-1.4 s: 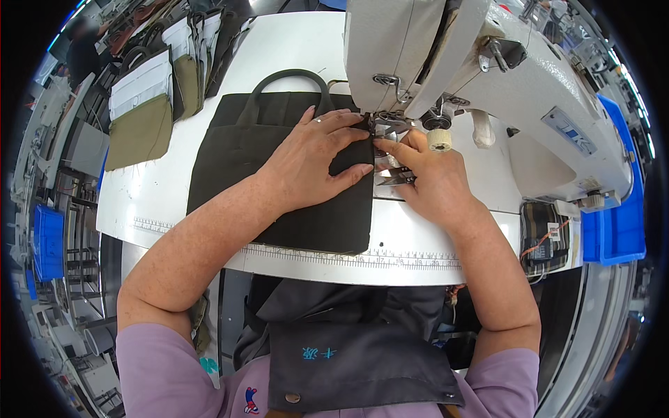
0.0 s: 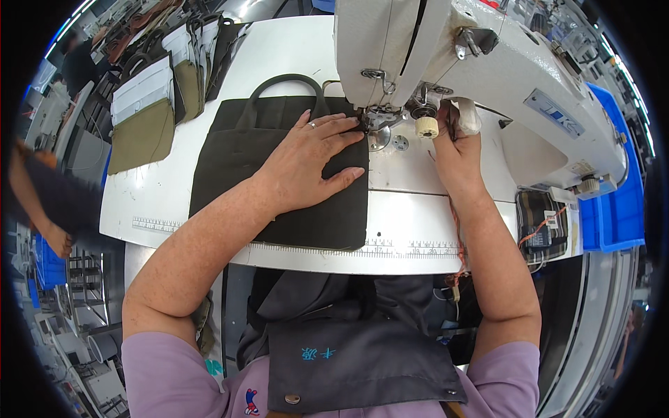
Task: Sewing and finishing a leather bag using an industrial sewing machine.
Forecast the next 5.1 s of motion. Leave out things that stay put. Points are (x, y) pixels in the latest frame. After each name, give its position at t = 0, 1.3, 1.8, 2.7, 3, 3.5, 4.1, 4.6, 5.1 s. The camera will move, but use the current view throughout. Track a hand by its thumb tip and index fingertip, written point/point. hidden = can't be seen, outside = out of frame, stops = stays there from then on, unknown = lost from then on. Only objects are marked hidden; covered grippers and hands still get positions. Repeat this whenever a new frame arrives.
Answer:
dark green handbag with handles: (282, 171) (286, 157) (287, 156) (289, 155) (285, 155) (280, 150) (286, 134) stops
black thread snips on orange cord: (453, 120) (380, 146) (376, 148) (372, 151) (382, 154) (392, 178) (396, 175) (394, 189) (396, 196)
left hand: (353, 173)/(357, 134) (352, 169)/(333, 165) (343, 156)/(336, 159) (354, 193)/(358, 151) (348, 203)/(357, 152) (357, 201)/(360, 151) (344, 191)/(355, 153) (332, 184)/(343, 177) (346, 188)/(349, 180)
right hand: (430, 108)/(420, 115) (393, 155)/(389, 141) (386, 156)/(384, 144) (394, 160)/(391, 155) (391, 163)/(390, 149) (391, 180)/(374, 149) (398, 174)/(379, 156) (387, 181)/(375, 166) (384, 188)/(378, 178)

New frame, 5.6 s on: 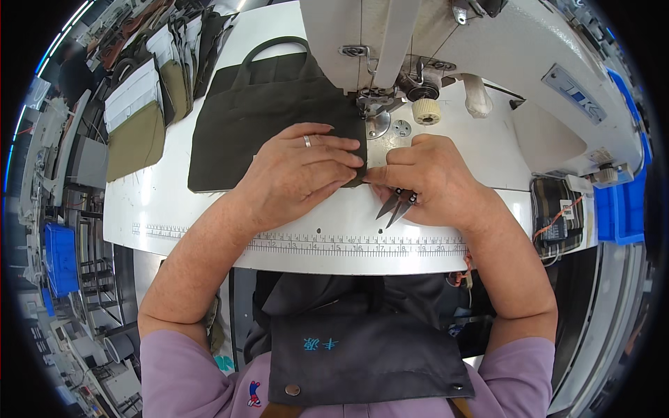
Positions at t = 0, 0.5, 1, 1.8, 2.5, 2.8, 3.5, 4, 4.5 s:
dark green handbag with handles: (279, 123) (280, 122) (277, 123) (273, 122) (273, 93) (273, 89) (270, 98) (264, 117) (262, 169)
black thread snips on orange cord: (399, 203) (405, 202) (388, 197) (392, 199) (397, 161) (401, 163) (398, 162) (397, 157) (397, 154)
left hand: (341, 178)/(350, 173) (343, 190)/(345, 183) (342, 178)/(345, 172) (321, 184)/(353, 178) (321, 132)/(358, 130) (316, 121)/(356, 118) (322, 136)/(351, 119) (336, 144)/(354, 118) (327, 187)/(331, 119)
right hand: (390, 196)/(379, 185) (394, 198)/(385, 189) (378, 179)/(369, 165) (384, 192)/(373, 179) (403, 164)/(376, 127) (394, 163)/(378, 129) (394, 160)/(377, 128) (396, 159)/(381, 132) (397, 155)/(376, 126)

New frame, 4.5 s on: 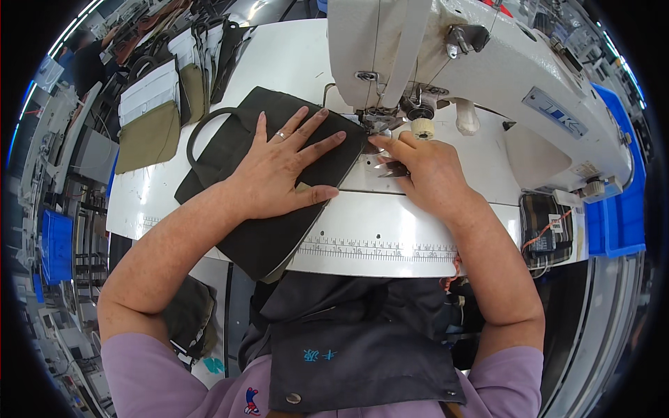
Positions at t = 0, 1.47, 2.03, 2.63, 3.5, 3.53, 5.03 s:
dark green handbag with handles: (270, 176) (291, 212) (292, 198) (291, 204) (295, 204) (295, 203) (285, 201)
black thread snips on orange cord: (395, 169) (391, 170) (403, 165) (387, 289) (379, 311) (375, 308) (356, 319)
left hand: (329, 197)/(336, 134) (367, 219)/(371, 155) (362, 205)/(371, 145) (321, 278)/(328, 268) (333, 282)/(346, 271) (333, 282)/(345, 271) (284, 257)/(298, 235)
right hand: (395, 170)/(377, 142) (392, 173)/(372, 144) (401, 176)/(395, 160) (354, 282)/(351, 287) (367, 284)/(368, 270) (368, 284)/(366, 268) (355, 283)/(350, 280)

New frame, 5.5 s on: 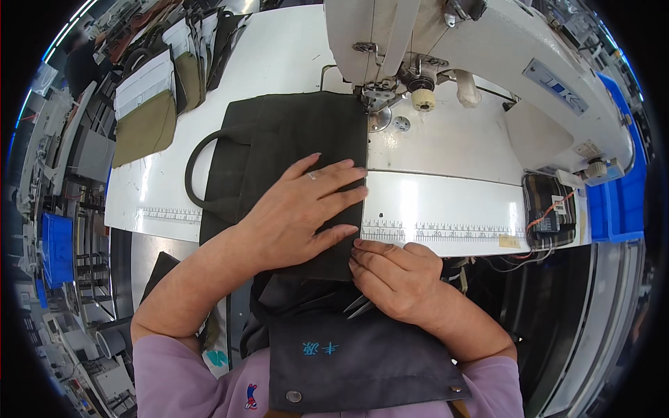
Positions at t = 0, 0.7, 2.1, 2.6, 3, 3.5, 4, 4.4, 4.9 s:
dark green handbag with handles: (286, 180) (294, 145) (300, 103) (298, 101) (296, 81) (295, 81) (276, 103) (277, 101) (272, 107)
black thread snips on orange cord: (362, 306) (381, 243) (403, 182) (405, 175) (397, 153) (401, 155) (396, 156) stops
left hand: (341, 230)/(362, 190) (364, 189)/(373, 164) (325, 169)/(362, 163) (322, 164)/(364, 158) (323, 135)/(364, 127) (326, 124)/(363, 115) (323, 150)/(360, 119) (328, 146)/(360, 110) (325, 147)/(355, 111)
right hand: (363, 269)/(359, 264) (382, 227)/(384, 219) (390, 177)/(380, 164) (389, 174)/(381, 160) (391, 158)/(378, 128) (400, 159)/(380, 127) (396, 158)/(376, 123) stops

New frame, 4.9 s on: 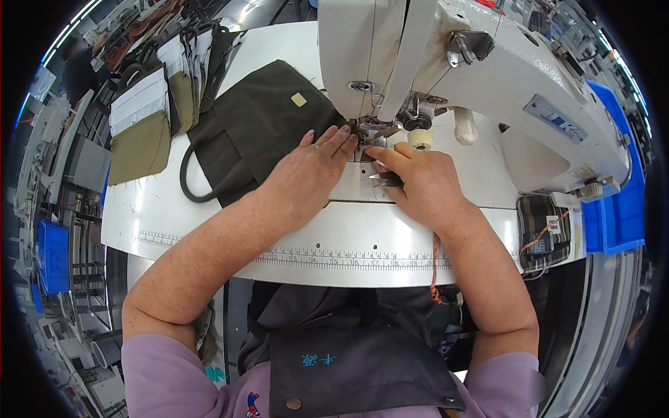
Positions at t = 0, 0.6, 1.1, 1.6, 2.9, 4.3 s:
dark green handbag with handles: (266, 132) (269, 192) (279, 206) (280, 199) (279, 196) (284, 146)
black thread snips on orange cord: (388, 180) (395, 179) (397, 175) (397, 158) (387, 195) (384, 201)
left hand: (319, 173)/(349, 136) (337, 202)/(356, 149) (355, 205)/(357, 149) (360, 223)/(344, 188) (344, 230)/(353, 198) (339, 170)/(352, 156)
right hand: (388, 184)/(371, 150) (390, 178)/(374, 148) (392, 177)/(378, 152) (388, 166)/(392, 149) (382, 194)/(390, 188) (383, 198)/(368, 181)

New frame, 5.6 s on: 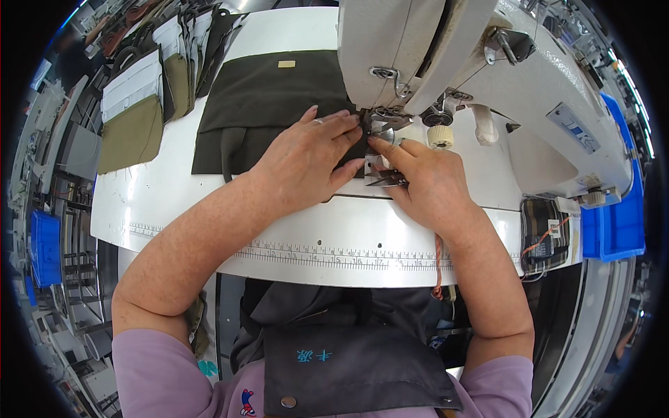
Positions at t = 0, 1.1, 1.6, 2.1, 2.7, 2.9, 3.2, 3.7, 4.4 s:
dark green handbag with handles: (280, 115) (259, 141) (236, 224) (236, 224) (240, 221) (249, 219) (237, 224) (247, 221) (240, 227)
black thread snips on orange cord: (389, 179) (431, 163) stops
left hand: (353, 161)/(354, 132) (327, 212)/(334, 160) (240, 295)/(225, 244) (162, 282)/(170, 280) (173, 270)/(201, 259) (182, 261)/(211, 249) (180, 260)/(209, 244) (184, 257)/(209, 243) (169, 268)/(191, 249)
right hand: (388, 180)/(376, 142) (400, 225)/(399, 190) outside outside outside outside outside outside/(296, 413) outside/(331, 412)

